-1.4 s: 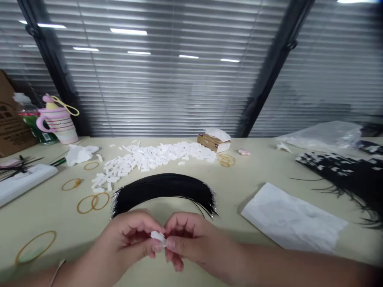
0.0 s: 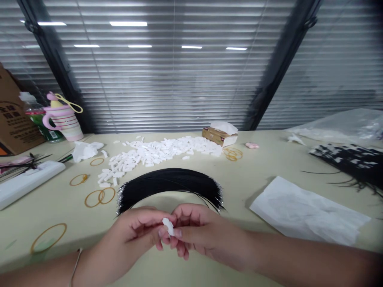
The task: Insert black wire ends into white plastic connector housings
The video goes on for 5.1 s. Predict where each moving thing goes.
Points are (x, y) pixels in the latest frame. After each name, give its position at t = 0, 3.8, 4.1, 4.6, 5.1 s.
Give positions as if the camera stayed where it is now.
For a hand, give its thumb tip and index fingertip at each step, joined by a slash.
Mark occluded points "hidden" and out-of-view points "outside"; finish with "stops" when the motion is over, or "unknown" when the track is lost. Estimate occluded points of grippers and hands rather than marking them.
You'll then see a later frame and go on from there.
white plastic connector housing: (168, 226) hidden (154, 245) (152, 234) (152, 234)
few thin black wires: hidden (136, 203) (189, 206) (202, 202) (208, 208)
left hand: (170, 230)/(180, 233) outside (163, 260)/(156, 253) (159, 242)/(155, 239) (157, 240)/(153, 236)
right hand: (169, 232)/(172, 233) (144, 197)/(143, 206) (157, 209)/(161, 220) (165, 199)/(173, 215) (167, 218)/(178, 235)

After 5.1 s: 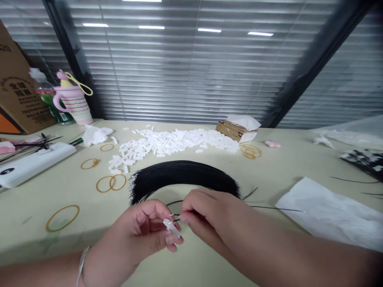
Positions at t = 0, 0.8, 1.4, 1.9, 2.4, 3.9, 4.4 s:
white plastic connector housing: (171, 228) (170, 226) (169, 229) (169, 237) (178, 267) (170, 228) (170, 230)
few thin black wires: (239, 207) (230, 207) (231, 204) (231, 213) (225, 242) (184, 220) (185, 221)
left hand: (178, 236)/(171, 230) (176, 236)/(169, 230) (177, 236)/(170, 235) (180, 242)/(168, 240) (190, 279)/(176, 271) (181, 240)/(169, 233) (180, 240)/(169, 232)
right hand: (187, 213)/(202, 233) (202, 227)/(197, 241) (193, 219)/(195, 239) (192, 226)/(189, 243) (177, 210)/(182, 219) (203, 227)/(199, 243) (197, 230)/(195, 239)

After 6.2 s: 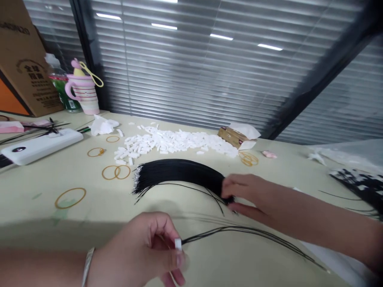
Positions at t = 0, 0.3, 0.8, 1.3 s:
white plastic connector housing: (178, 246) (181, 264) stops
few thin black wires: (251, 230) (239, 248) (204, 251) (207, 250)
left hand: (194, 260)/(174, 249) outside/(178, 268) (186, 285)/(176, 262) (185, 285)/(176, 262)

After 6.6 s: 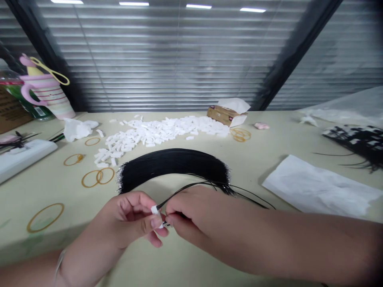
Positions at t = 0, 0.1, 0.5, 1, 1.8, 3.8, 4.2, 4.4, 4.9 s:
white plastic connector housing: (157, 215) (157, 214) (158, 216) (156, 213) (153, 217) (151, 273) (150, 243) (149, 234) (163, 261)
few thin black wires: (209, 184) (210, 184) (210, 185) (210, 186) (216, 195) (223, 248) (229, 228) (221, 209) (190, 249)
few thin black wires: (169, 223) (169, 224) (183, 217) (186, 214) (182, 222) (224, 274) (230, 245) (222, 223) hidden
left hand: (166, 216)/(158, 220) (168, 217)/(159, 220) (168, 218)/(160, 220) (170, 214)/(158, 218) (165, 214)/(158, 220) (152, 263)/(150, 265) (157, 234)/(159, 231) (153, 226)/(153, 229) (159, 258)/(171, 268)
right hand: (173, 218)/(178, 239) (173, 218)/(176, 239) (180, 225)/(187, 242) (174, 223)/(179, 239) (169, 226)/(175, 251) (258, 237)/(230, 240) (254, 249)/(235, 220) (258, 215)/(241, 204) (131, 193)/(136, 200)

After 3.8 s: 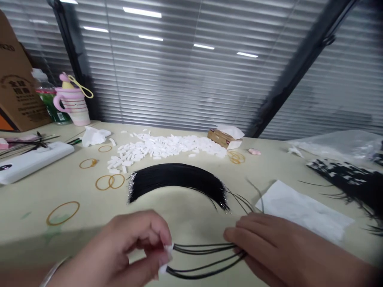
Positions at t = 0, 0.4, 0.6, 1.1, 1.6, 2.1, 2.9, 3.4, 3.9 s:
white plastic connector housing: (166, 259) (163, 239) (160, 233) (170, 259) hidden hidden hidden hidden hidden
few thin black wires: (221, 246) (226, 230) (220, 217) (193, 249) hidden hidden hidden hidden hidden
few thin black wires: (221, 265) (227, 243) (220, 229) hidden hidden hidden hidden hidden hidden
left hand: (167, 250)/(164, 255) (170, 231)/(169, 231) (164, 226)/(162, 230) (167, 255)/(176, 266) (174, 271)/(189, 273) (183, 265)/(167, 271) (179, 264)/(171, 273) (178, 264)/(174, 273) (172, 268)/(184, 272)
right hand: (248, 241)/(226, 244) (244, 247)/(231, 228) (249, 225)/(236, 217) (144, 197)/(146, 205) (146, 196)/(144, 203) (150, 194)/(152, 201) (140, 199)/(137, 203) (139, 194)/(142, 201) (145, 193)/(147, 200)

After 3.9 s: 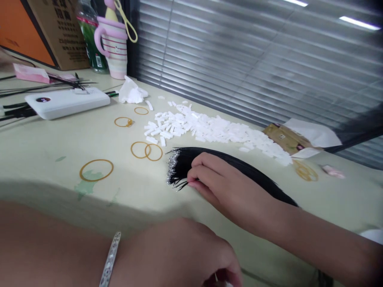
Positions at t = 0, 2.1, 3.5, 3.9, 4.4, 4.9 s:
few thin black wires: hidden (336, 283) (290, 276) (284, 271) (288, 275) (285, 276)
few thin black wires: (190, 182) hidden (308, 252) (313, 251) (328, 256) (310, 255)
left hand: outside (270, 249)/(253, 245) (267, 247)/(261, 254) (264, 249)/(258, 253) (264, 250)/(263, 253) (262, 256)/(267, 254)

